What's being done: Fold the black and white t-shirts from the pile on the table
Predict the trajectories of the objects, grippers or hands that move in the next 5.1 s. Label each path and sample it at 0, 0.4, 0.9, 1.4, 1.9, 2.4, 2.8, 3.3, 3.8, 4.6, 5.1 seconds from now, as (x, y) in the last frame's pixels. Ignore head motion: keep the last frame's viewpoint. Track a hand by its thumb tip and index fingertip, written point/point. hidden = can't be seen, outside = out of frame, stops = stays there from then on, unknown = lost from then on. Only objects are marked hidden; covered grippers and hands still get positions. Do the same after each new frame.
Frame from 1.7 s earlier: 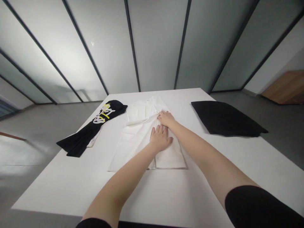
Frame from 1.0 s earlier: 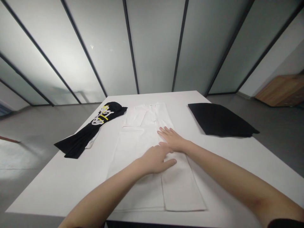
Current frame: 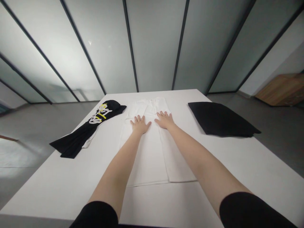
white t-shirt: (152, 135) (152, 136) (150, 141) (159, 151) (168, 150) (171, 151) (171, 150) (174, 145) (164, 151) stops
left hand: (150, 122)/(143, 116) (146, 122)/(140, 115) (145, 125)/(138, 120) (123, 128)/(124, 128) (124, 130)/(129, 126) (128, 130)/(132, 131) (128, 131)/(133, 131) (146, 121)/(148, 120) (133, 128)/(135, 126) (141, 122)/(142, 122) (150, 127)/(148, 124)
right hand: (155, 119)/(157, 113) (157, 120)/(156, 119) (154, 127)/(156, 123) (162, 132)/(161, 125) (144, 167)/(138, 168) (149, 211)/(153, 203) (168, 191)/(155, 189) (188, 172)/(185, 168) (171, 184)/(169, 179) (181, 191)/(177, 188) (178, 183)/(181, 185)

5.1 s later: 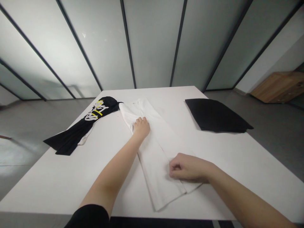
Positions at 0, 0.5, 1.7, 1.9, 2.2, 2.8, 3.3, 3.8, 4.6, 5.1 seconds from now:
white t-shirt: (159, 146) (158, 138) (157, 132) (158, 133) (157, 134) (155, 132) (148, 129) (146, 133) (142, 146) (138, 156)
left hand: (147, 123)/(144, 120) (151, 121)/(145, 115) (140, 121)/(143, 119) (141, 121)/(143, 117) (145, 121)/(143, 117) (151, 122)/(144, 116) (146, 114)/(141, 113) (150, 121)/(145, 117) (146, 121)/(142, 117) (156, 134)/(152, 126)
right hand: (172, 176)/(175, 178) (159, 172)/(152, 155) (144, 143)/(141, 137) (142, 156)/(138, 143) (151, 185)/(140, 163) (165, 151)/(163, 149) (156, 167)/(148, 165) (161, 158)/(159, 158) (161, 156)/(155, 148) (165, 150)/(160, 148)

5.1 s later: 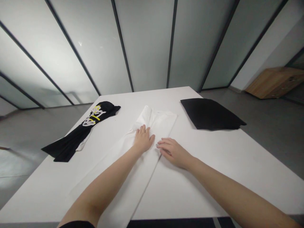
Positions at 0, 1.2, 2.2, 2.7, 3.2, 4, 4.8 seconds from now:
white t-shirt: (135, 158) (139, 167) stops
left hand: (152, 136)/(148, 128) (138, 136)/(137, 132) (147, 146)/(146, 147) (147, 142)/(147, 146) (146, 145)/(148, 143) (148, 148)/(149, 140) (143, 144)/(147, 139)
right hand: (161, 151)/(156, 150) (163, 116)/(163, 115) (164, 118)/(163, 113) (168, 122)/(164, 119) (165, 118)/(166, 118) (164, 115)/(162, 113) (151, 126)/(155, 118)

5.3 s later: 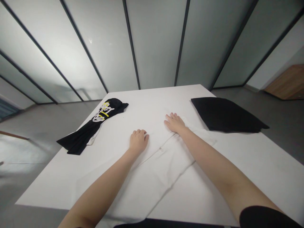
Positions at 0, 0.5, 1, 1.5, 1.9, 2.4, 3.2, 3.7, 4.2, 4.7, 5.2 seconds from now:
white t-shirt: (149, 167) (149, 168) (148, 167) (147, 168) (147, 168) (148, 168) (151, 146) (154, 137) stops
left hand: (147, 135)/(146, 134) (146, 134)/(146, 132) (158, 146)/(157, 134) (163, 158)/(161, 140) (163, 156)/(161, 140) (162, 151)/(159, 137) (155, 119)/(147, 115) (152, 114)/(148, 110) (147, 137)/(149, 131) (145, 137)/(147, 131) (145, 136)/(147, 130)
right hand: (165, 121)/(166, 116) (165, 121)/(166, 116) (157, 127)/(161, 119) (167, 122)/(170, 117) (168, 150)/(169, 138) (166, 150)/(165, 139) (164, 124)/(161, 120) (159, 131)/(157, 124) (156, 134)/(154, 129) (151, 144)/(150, 146) (152, 148)/(149, 150)

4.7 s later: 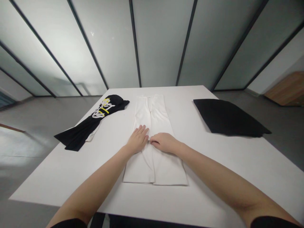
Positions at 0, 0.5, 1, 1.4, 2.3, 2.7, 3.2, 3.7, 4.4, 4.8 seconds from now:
white t-shirt: (153, 136) (153, 136) (153, 136) (154, 136) (153, 124) (154, 123) (155, 124) stops
left hand: (146, 136)/(148, 130) (146, 135)/(148, 129) (147, 138)/(148, 130) (151, 140)/(150, 131) (152, 125)/(152, 118) (152, 135)/(152, 131) (152, 158)/(151, 159) (154, 155)/(151, 156) (140, 136)/(137, 140) (139, 137)/(134, 143)
right hand: (152, 143)/(151, 146) (153, 148)/(150, 149) (154, 150)/(153, 152) (153, 191)/(155, 182) (154, 128)/(155, 120) (157, 127)/(156, 120) (162, 151)/(161, 151) (158, 150)/(159, 153) (158, 166)/(153, 162) (151, 153)/(145, 153)

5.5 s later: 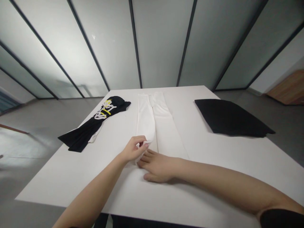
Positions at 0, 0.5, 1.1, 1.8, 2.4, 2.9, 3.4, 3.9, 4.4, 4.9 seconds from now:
white t-shirt: (157, 127) (156, 127) (157, 128) (159, 138) (160, 149) (160, 161) (162, 175) (164, 180) (164, 185) (164, 185)
left hand: (149, 144)/(143, 150) (155, 146)/(156, 141) (157, 154)/(155, 160) (156, 157)/(156, 150) (159, 161)/(156, 146) (156, 151)/(153, 137) (154, 149)/(151, 156) (151, 151)/(151, 153) (137, 137)/(136, 133) (138, 139)/(134, 140)
right hand: (143, 179)/(137, 169) (164, 140)/(161, 138) (163, 153)/(161, 150) (165, 161)/(164, 153) (165, 164)/(162, 146) (164, 150)/(161, 139) (164, 162)/(170, 169) (167, 153)/(171, 157) (173, 134)/(170, 131) (173, 139)/(179, 139)

